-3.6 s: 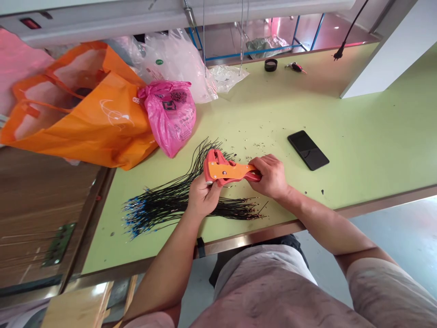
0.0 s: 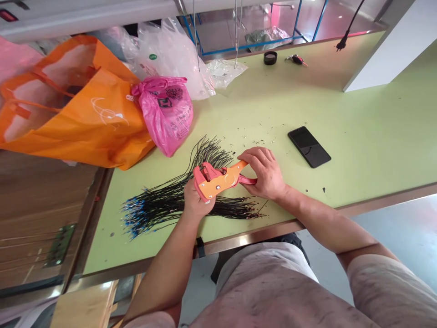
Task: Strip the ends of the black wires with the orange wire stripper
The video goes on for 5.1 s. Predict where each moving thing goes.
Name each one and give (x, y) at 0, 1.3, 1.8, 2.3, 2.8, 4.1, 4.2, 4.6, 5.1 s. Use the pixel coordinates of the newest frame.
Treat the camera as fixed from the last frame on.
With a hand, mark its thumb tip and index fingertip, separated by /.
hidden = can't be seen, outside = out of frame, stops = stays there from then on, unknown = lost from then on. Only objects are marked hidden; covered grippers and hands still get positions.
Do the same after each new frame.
orange wire stripper: (221, 180) (264, 132) (263, 146) (268, 139) (245, 148) stops
thin black wires: hidden (212, 174) (214, 174) (214, 174) (223, 175) (222, 184) (222, 184) (222, 184) (228, 179)
right hand: (232, 180)/(235, 159) (253, 153)/(244, 152) (263, 139)/(255, 151) (259, 141)/(254, 147) (230, 187)/(233, 169) (236, 180)/(237, 165) stops

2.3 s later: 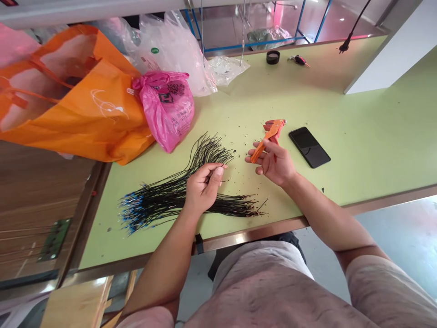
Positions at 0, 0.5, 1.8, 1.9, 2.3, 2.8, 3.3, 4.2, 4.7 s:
orange wire stripper: (269, 138) (246, 146) (249, 143) (249, 143) (248, 143) (247, 145) (250, 142) (259, 138) (250, 148)
thin black wires: (214, 171) (223, 173) (222, 182) (222, 182) (222, 181) (228, 177) (228, 177) (224, 173) (226, 177)
left hand: (221, 169)/(224, 169) (230, 173)/(230, 171) (211, 167)/(206, 159) (212, 167)/(206, 158) (227, 173)/(227, 166) (236, 179)/(236, 179) (234, 178)/(234, 179) (230, 173)/(228, 175) (234, 177)/(232, 180)
right hand: (260, 139)/(255, 146) (231, 185)/(233, 167) (236, 178)/(237, 163) (236, 178)/(237, 163) (236, 177)/(238, 163) (237, 176)/(239, 165) (235, 176)/(240, 161) (239, 171)/(243, 157) (238, 178)/(239, 170)

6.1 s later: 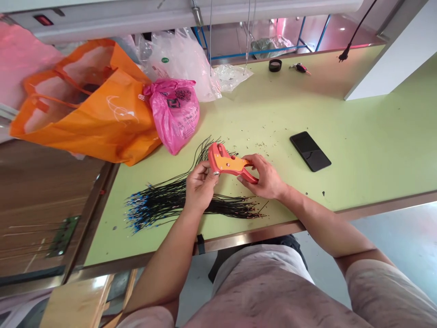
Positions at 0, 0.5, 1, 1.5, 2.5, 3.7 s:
orange wire stripper: (229, 164) (224, 173) (223, 175) (223, 177) (226, 188) (224, 183)
left hand: (220, 168)/(216, 170) (227, 175)/(216, 174) (226, 178)/(217, 176) (227, 179)/(218, 174) (216, 173)/(222, 181) (208, 167)/(217, 175)

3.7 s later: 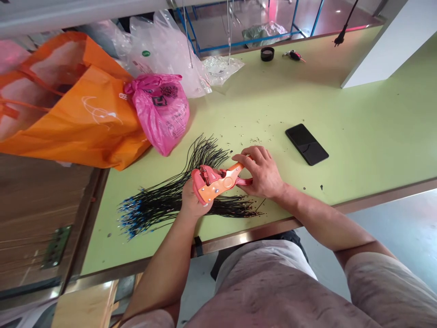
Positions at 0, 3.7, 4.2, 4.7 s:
left hand: (199, 168)/(210, 175) (195, 170)/(203, 177) (198, 177)/(207, 176) unknown
right hand: (230, 181)/(232, 160) (231, 179)/(232, 160) (228, 182)/(236, 171) (230, 177)/(233, 157)

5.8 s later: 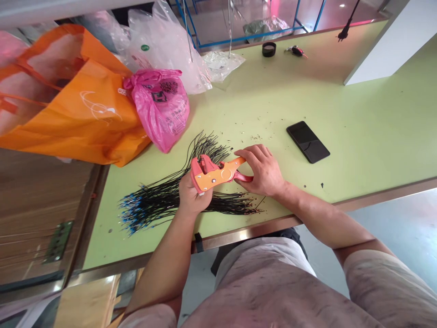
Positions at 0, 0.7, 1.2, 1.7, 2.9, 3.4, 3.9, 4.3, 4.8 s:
orange wire stripper: (217, 175) (217, 175) (217, 177) (217, 176) (218, 190) (246, 134) (257, 124) (256, 124) (253, 122)
left hand: (221, 176)/(214, 174) (218, 177)/(216, 175) (220, 179)/(216, 175) (214, 172)/(216, 169) (211, 167)/(216, 169) (222, 170)/(219, 162) (214, 173)/(207, 156) (214, 167)/(210, 159) (219, 170)/(219, 166)
right hand: (230, 174)/(233, 154) (229, 175)/(234, 159) (229, 175)/(237, 163) (229, 175)/(234, 158) (228, 185)/(231, 166) (247, 151)/(256, 136) (253, 142)/(262, 128) stops

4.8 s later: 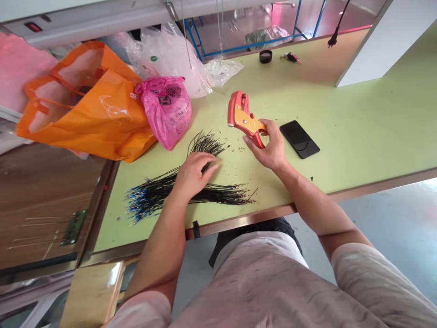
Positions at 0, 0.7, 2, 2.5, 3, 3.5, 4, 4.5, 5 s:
orange wire stripper: (246, 119) (241, 124) (234, 135) (235, 134) (245, 124) (237, 136) (236, 138) (232, 144) (228, 147)
thin black wires: hidden (221, 181) (216, 177) (214, 171) (218, 166) (218, 164) (221, 170) (222, 176) (210, 166)
left hand: (216, 164)/(217, 162) (204, 182)/(206, 185) (203, 181)/(204, 183) (208, 176)/(212, 174) (223, 167)/(224, 168) (223, 164)/(220, 162) (227, 171)/(225, 172) (233, 176)/(231, 175) (219, 163)/(218, 164)
right hand: (243, 137)/(254, 124) (242, 140)/(251, 127) (237, 149)/(243, 136) (238, 149)/(244, 135) (240, 142)/(248, 133) (234, 159)/(237, 151) (232, 167)/(234, 158) (232, 171)/(232, 162) (230, 165)/(234, 155)

